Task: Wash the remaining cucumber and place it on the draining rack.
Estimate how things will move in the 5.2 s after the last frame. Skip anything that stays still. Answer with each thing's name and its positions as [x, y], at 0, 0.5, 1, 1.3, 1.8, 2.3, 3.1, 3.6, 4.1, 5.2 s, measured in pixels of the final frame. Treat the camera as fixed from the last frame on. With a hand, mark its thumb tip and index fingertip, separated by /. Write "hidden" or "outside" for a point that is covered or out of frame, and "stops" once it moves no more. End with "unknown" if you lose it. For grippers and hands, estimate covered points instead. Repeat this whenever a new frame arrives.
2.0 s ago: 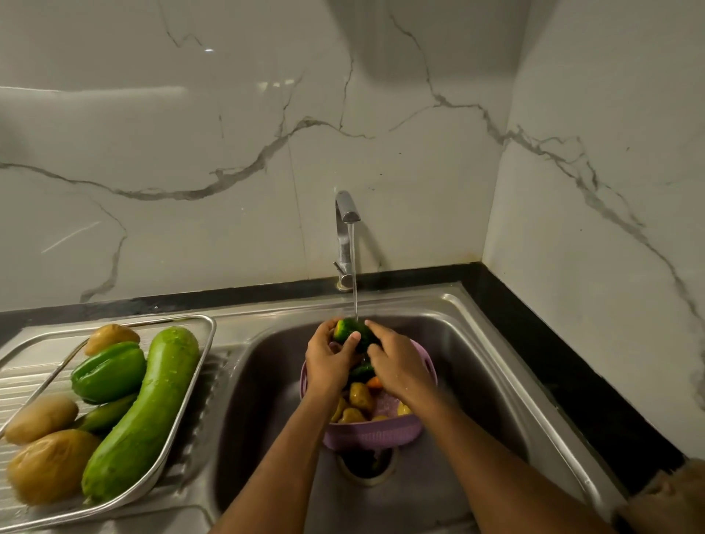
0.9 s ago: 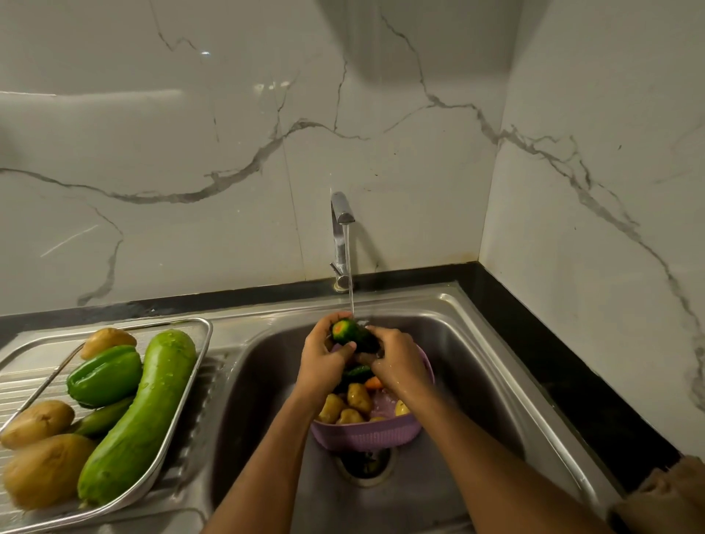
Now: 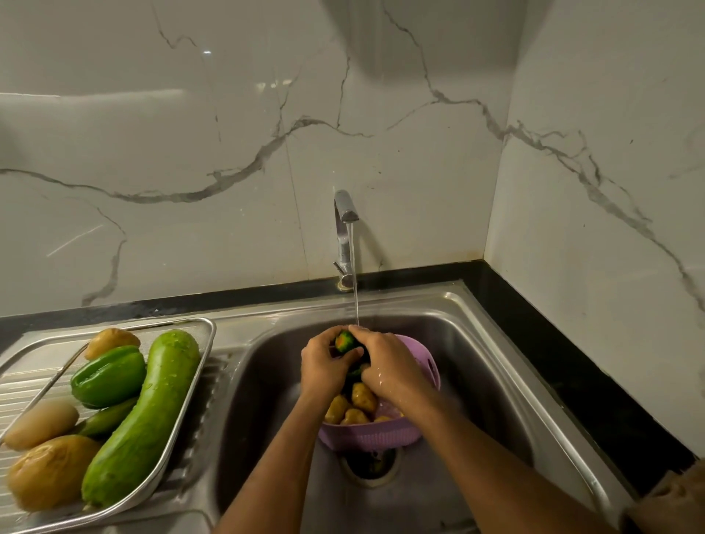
dark green bumpy cucumber with a yellow tip: [351, 347] [351, 343] [366, 349] [355, 344] [355, 344] [351, 343] [358, 330] [358, 342] [352, 332] [361, 342]
left hand: [358, 350]/[357, 331] [354, 345]/[348, 328] [366, 356]/[364, 329] [365, 342]/[347, 327] [357, 344]/[349, 328] [357, 336]/[345, 323] [354, 330]/[346, 305] [357, 336]/[356, 319] [351, 329]/[335, 308] [354, 334]/[346, 323]
right hand: [366, 362]/[353, 319] [377, 357]/[364, 319] [371, 362]/[366, 333] [363, 362]/[357, 344] [361, 365]/[354, 332] [360, 366]/[351, 343] [365, 352]/[358, 325] [365, 356]/[358, 327] [357, 363]/[349, 336] [381, 323]/[369, 345]

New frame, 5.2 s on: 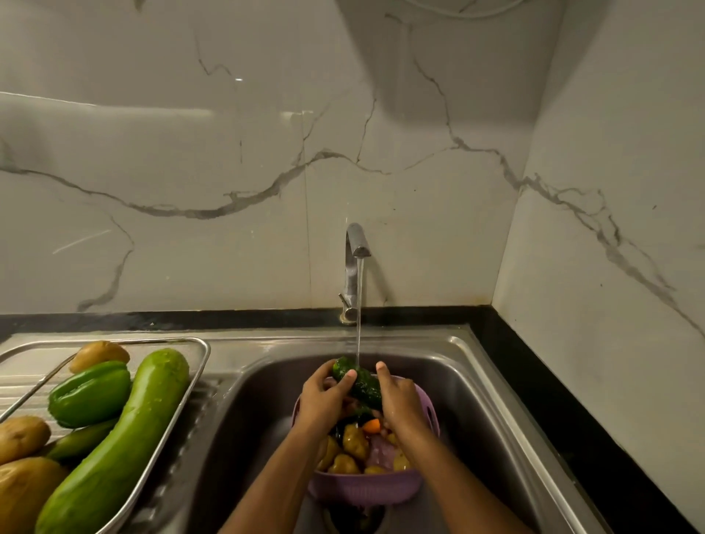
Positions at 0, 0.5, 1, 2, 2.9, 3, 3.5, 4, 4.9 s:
dark green bumpy cucumber with a yellow tip: [359, 382] [343, 375] [356, 381] [353, 380] [347, 376] [340, 371] [346, 395] [343, 393] [358, 380]
left hand: [352, 373]/[346, 360] [351, 361]/[342, 355] [357, 359]/[355, 357] [348, 363]/[346, 383] [336, 355]/[345, 351] [330, 359]/[349, 368] [346, 366]/[364, 378] [342, 366]/[364, 377] [354, 365]/[360, 364]
right hand: [382, 364]/[367, 386] [368, 364]/[357, 369] [365, 371]/[347, 401] [382, 350]/[370, 375] [353, 354]/[343, 365] [334, 361]/[339, 358] [354, 366]/[345, 373] [351, 366]/[348, 368] [365, 362]/[358, 366]

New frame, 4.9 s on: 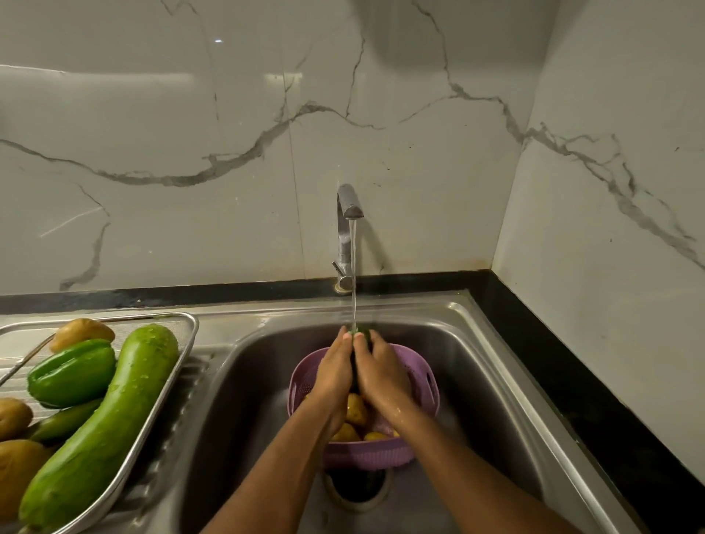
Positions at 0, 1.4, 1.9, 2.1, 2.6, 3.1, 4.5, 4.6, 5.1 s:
dark green bumpy cucumber with a yellow tip: [356, 350] [347, 339] [342, 348] [351, 337] [341, 344] [348, 338] [352, 343] [361, 336] [360, 352]
left hand: [351, 335]/[358, 333] [338, 337]/[353, 334] [332, 336]/[354, 344] [342, 339]/[349, 339] [344, 331]/[332, 327] [354, 332]/[342, 322] [347, 338]/[344, 334] [361, 344]/[355, 331] [347, 331]/[350, 337]
right hand: [362, 332]/[355, 336] [346, 336]/[340, 330] [342, 337]/[334, 350] [367, 324]/[345, 361] [341, 369]/[347, 340] [345, 364]/[346, 359] [356, 375]/[356, 369] [363, 375]/[361, 373] [370, 399]/[372, 395]

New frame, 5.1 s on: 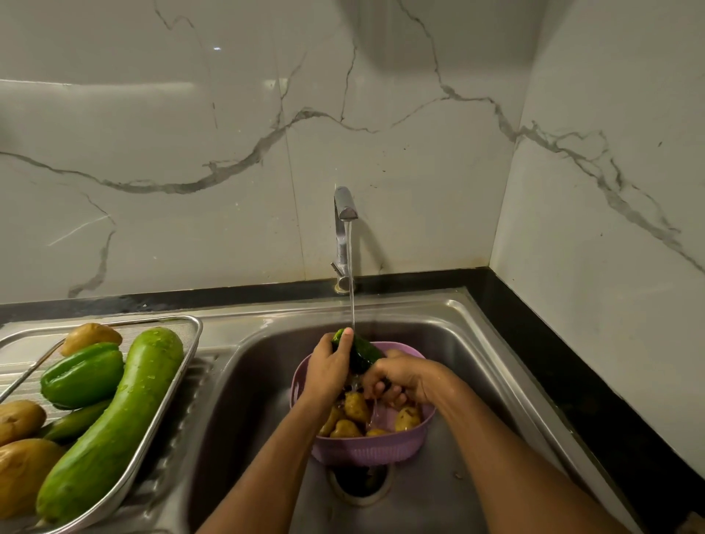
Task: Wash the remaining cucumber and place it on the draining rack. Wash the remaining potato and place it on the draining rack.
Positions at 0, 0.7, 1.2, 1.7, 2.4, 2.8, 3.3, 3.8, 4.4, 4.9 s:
dark green bumpy cucumber with a yellow tip: [359, 350] [356, 340] [359, 367] [362, 344] [346, 346] [118, 302] [16, 366] [13, 375] [22, 377] [22, 377]
small oval yellow potato: [357, 407] [357, 407] [357, 407] [357, 407] [357, 407] [357, 407] [357, 407] [357, 407] [357, 407] [357, 389]
left hand: [346, 330]/[349, 336] [320, 321]/[333, 349] [329, 340]/[331, 370] [343, 336]/[345, 343] [350, 364]/[336, 347] [137, 297]/[118, 298] [34, 353]/[7, 370] [26, 334]/[14, 361] [240, 288]/[233, 281] [368, 404]/[355, 397]
right hand: [370, 396]/[371, 391] [383, 310]/[380, 340] [378, 340]/[376, 362] [385, 317]/[380, 336] [391, 304]/[372, 339] [384, 312]/[367, 347] [373, 323]/[362, 356] [369, 330]/[360, 361] [371, 341]/[366, 359] [380, 359]/[384, 369]

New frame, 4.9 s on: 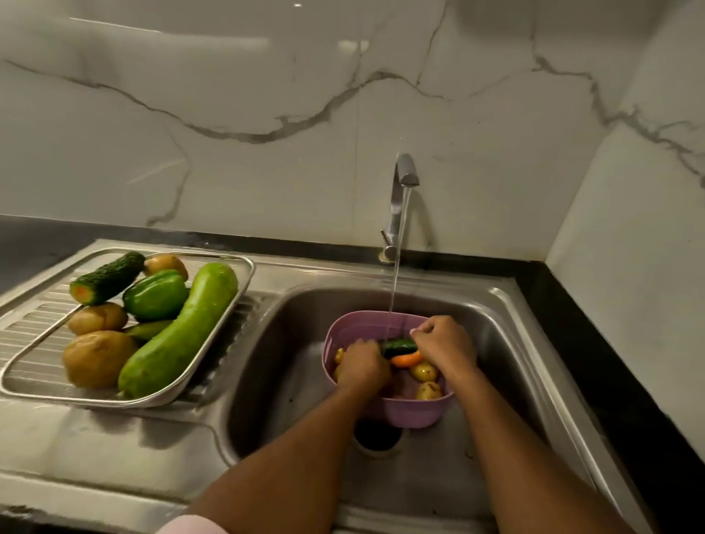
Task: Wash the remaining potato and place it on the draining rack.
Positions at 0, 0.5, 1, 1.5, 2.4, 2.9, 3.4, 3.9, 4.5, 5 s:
small oval yellow potato: [383, 354] [387, 336] [391, 315] [384, 303] [388, 302] [391, 307] [391, 305] [392, 310] [395, 312] [388, 310]
left hand: [393, 370]/[381, 361] [387, 355]/[382, 353] [398, 324]/[403, 301] [387, 317]/[383, 289] [388, 293]/[389, 288] [383, 291]/[392, 292] [384, 289]/[394, 291] [394, 319]/[401, 292] [400, 314]/[382, 274] [397, 317]/[390, 293]
right hand: [412, 330]/[415, 340] [405, 331]/[409, 341] [393, 295]/[389, 302] [387, 303]/[385, 290] [395, 291]/[389, 289] [383, 288]/[381, 301] [387, 284]/[384, 299] [391, 294]/[389, 293] [392, 288]/[394, 292] [392, 295]/[387, 294]

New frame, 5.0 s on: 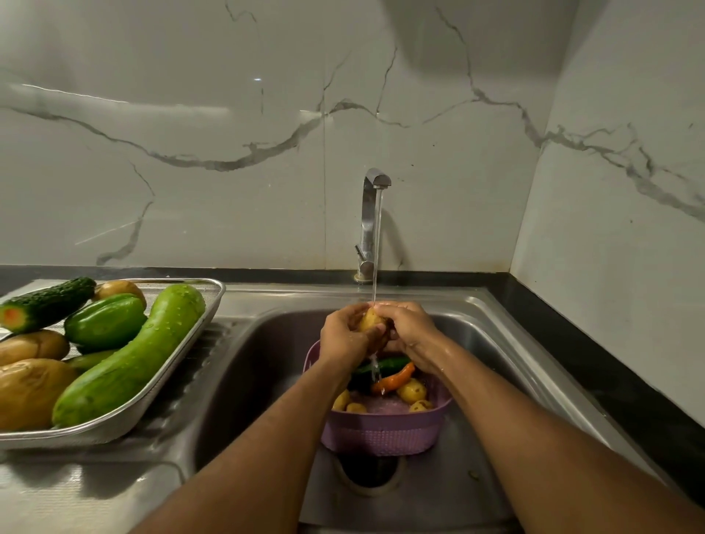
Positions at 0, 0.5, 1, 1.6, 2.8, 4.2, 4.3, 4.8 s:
small oval yellow potato: [371, 322] [368, 322] [371, 320] [367, 318] [378, 313] [376, 335] stops
left hand: [381, 328]/[372, 305] [362, 314]/[364, 310] [362, 308]/[365, 310] [360, 308]/[363, 312] [370, 322]/[377, 309] [376, 313]/[376, 320] [377, 315]/[376, 320] [382, 317]/[378, 320]
right hand: [374, 306]/[368, 308] [372, 308]/[367, 305] [369, 295]/[375, 305] [369, 305]/[368, 303] [368, 323]/[376, 299] [363, 350]/[366, 320] stops

